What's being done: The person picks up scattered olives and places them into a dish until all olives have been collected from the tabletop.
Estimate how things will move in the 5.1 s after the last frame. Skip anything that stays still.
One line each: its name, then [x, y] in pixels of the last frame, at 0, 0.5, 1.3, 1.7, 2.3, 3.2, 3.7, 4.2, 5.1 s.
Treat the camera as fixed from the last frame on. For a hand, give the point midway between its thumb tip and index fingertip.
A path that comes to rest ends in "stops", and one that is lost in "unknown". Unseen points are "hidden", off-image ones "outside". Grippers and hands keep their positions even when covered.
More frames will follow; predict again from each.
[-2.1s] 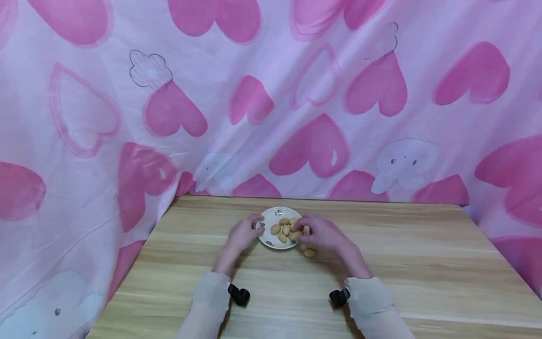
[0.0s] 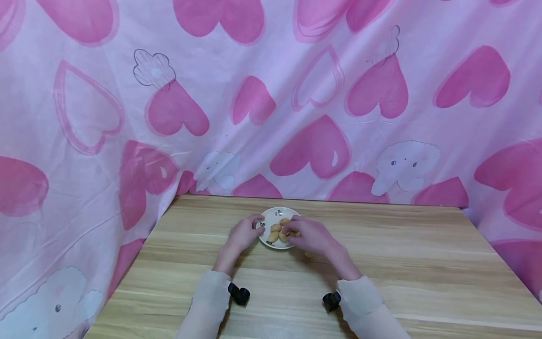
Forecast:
yellow-tan olive: [312, 246] [312, 246] [312, 246] [313, 246] [315, 244] [314, 236] [302, 227] [290, 218] [286, 213]
right hand: [286, 240] [306, 238] [314, 246] [314, 249] [317, 246] [316, 238] [303, 229] [289, 219] [284, 214]

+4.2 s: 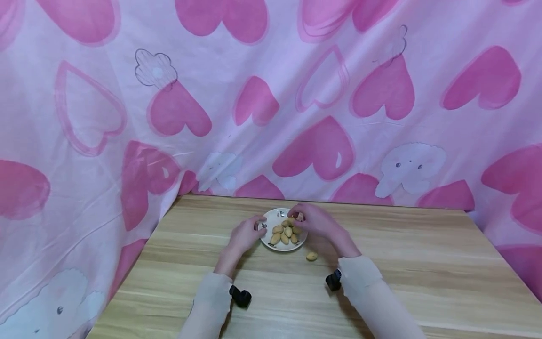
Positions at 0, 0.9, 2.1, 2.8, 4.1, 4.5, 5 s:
yellow-tan olive: [312, 256] [312, 256] [312, 256] [312, 256] [310, 249] [304, 241] [297, 232]
right hand: [291, 221] [287, 216] [285, 218] [303, 240] [309, 253] [303, 244] [295, 236]

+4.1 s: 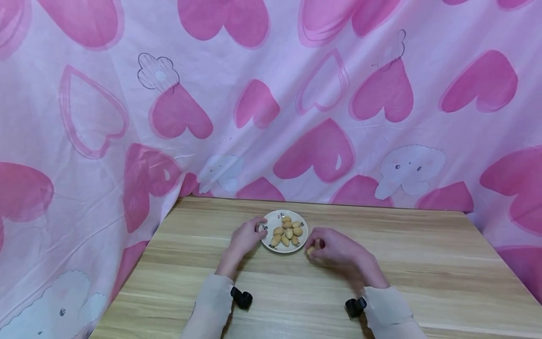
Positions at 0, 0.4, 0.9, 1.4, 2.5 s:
yellow-tan olive: [311, 250] [305, 243] [298, 234] [290, 228] [276, 223]
right hand: [310, 254] [304, 245] [296, 237] [289, 229] [276, 223]

